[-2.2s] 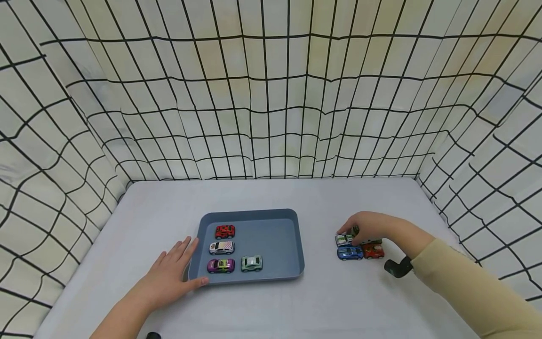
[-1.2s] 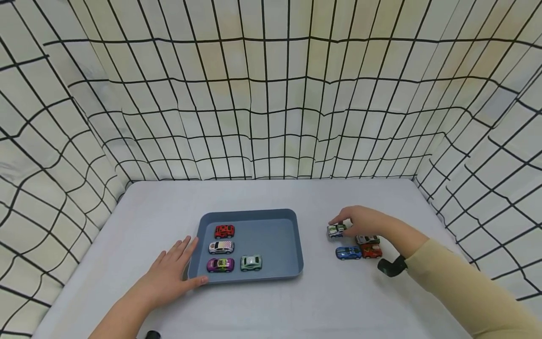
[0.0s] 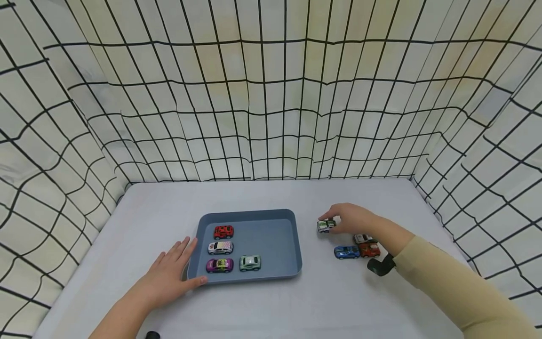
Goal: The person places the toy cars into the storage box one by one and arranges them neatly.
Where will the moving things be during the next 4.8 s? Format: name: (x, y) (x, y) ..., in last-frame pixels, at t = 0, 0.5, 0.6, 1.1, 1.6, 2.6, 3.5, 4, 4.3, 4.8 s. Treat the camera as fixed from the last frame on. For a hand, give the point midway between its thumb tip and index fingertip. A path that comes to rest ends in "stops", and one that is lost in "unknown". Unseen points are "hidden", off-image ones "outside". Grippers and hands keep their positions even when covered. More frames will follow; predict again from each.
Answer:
white, green and blue striped toy car: (327, 225) (311, 222) (305, 222) (274, 227) (254, 234) (247, 245) stops
right hand: (313, 226) (297, 224) (292, 224) (261, 228) (240, 235) (233, 239) (255, 225) (299, 227) (325, 232) (331, 247)

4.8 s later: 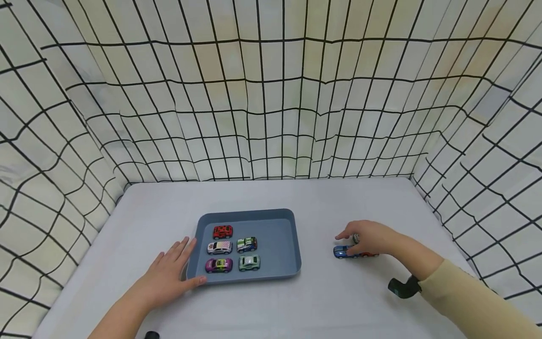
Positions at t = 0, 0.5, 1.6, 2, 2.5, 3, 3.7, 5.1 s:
blue toy car: (345, 251) (345, 250) (329, 235) (311, 226) (287, 220) (262, 222) (249, 228) (247, 229)
right hand: (330, 246) (333, 251) (316, 236) (298, 226) (275, 222) (249, 222) (236, 226) (234, 224)

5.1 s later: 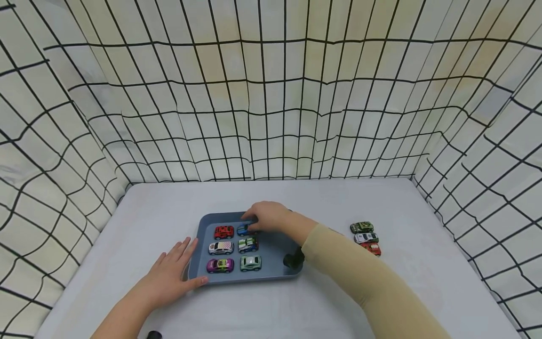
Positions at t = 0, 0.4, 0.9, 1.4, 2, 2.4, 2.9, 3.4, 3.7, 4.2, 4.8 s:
right hand: (235, 225) (241, 222) (253, 218) (281, 217) (331, 216) (347, 219) (349, 226) (349, 226) (349, 226) (347, 225) (347, 218)

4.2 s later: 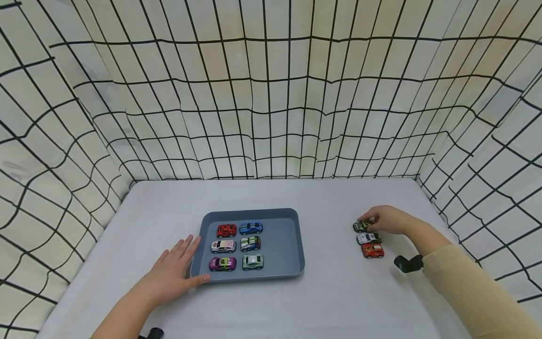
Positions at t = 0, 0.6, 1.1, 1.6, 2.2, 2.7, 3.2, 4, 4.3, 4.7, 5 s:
green camouflage toy car: (364, 225) (363, 218) (351, 219) (318, 225) (285, 239) (281, 254) (280, 258) stops
right hand: (351, 225) (350, 219) (338, 219) (306, 226) (273, 239) (268, 254) (267, 257) (268, 255) (273, 249) (287, 239) (306, 232)

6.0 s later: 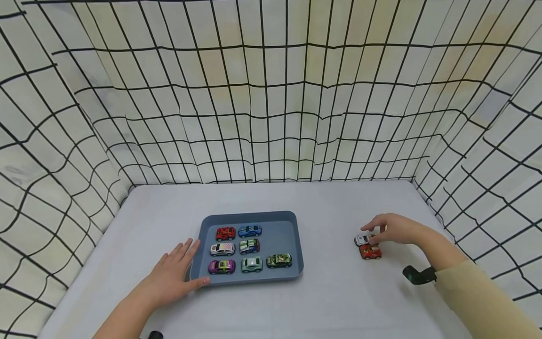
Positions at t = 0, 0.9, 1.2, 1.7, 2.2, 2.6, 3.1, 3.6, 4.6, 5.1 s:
white and black toy police car: (366, 239) (366, 239) (365, 238) (365, 236) (362, 232) (358, 229) (343, 225) (311, 225) (279, 239) (277, 242)
right hand: (353, 236) (353, 239) (352, 238) (352, 238) (349, 234) (346, 230) (331, 226) (299, 226) (267, 240) (266, 242)

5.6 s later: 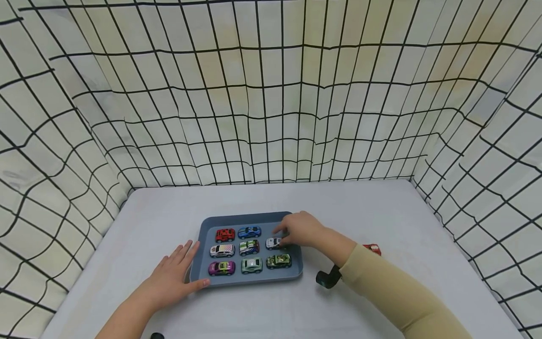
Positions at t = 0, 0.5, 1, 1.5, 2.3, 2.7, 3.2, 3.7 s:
orange-red toy car: (372, 249) (372, 249) (372, 249) (372, 249) (369, 250) (369, 249) (369, 246) (357, 241)
right hand: (267, 239) (276, 236) (296, 232) (329, 234) (354, 250) (354, 253) (354, 249) (343, 243)

